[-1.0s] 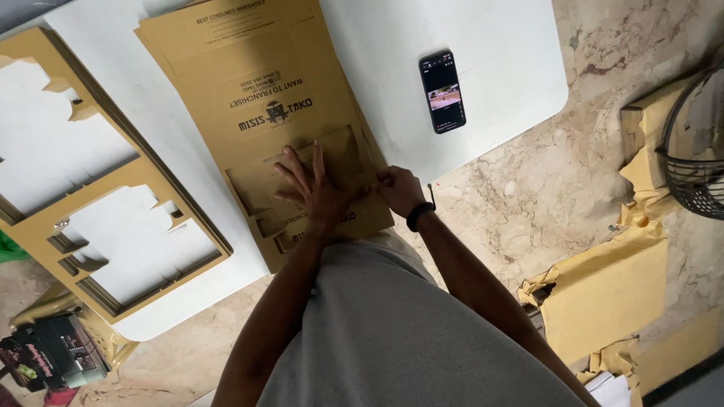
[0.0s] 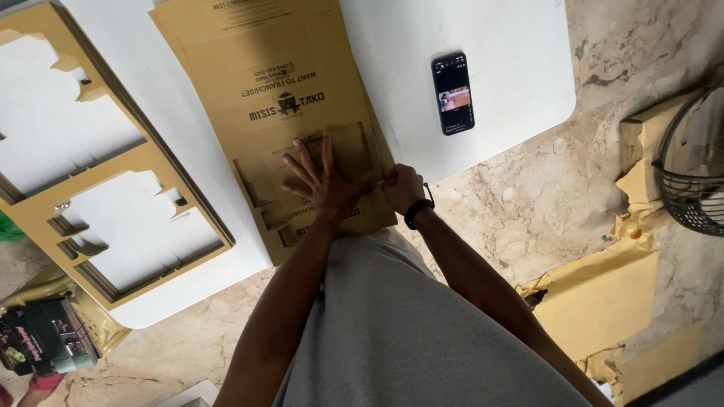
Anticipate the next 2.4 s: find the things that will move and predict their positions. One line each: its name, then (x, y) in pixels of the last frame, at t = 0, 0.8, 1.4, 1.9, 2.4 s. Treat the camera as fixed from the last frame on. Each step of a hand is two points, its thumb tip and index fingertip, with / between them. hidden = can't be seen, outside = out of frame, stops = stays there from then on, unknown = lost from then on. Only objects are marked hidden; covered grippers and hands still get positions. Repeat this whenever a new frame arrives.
left hand: (374, 177)/(323, 134) (368, 179)/(323, 133) (360, 179)/(325, 132) (349, 186)/(323, 134) (336, 182)/(343, 140)
right hand: (380, 184)/(385, 177) (360, 174)/(379, 185) (356, 187)/(378, 193) (377, 202)/(387, 205) (378, 197)/(386, 206)

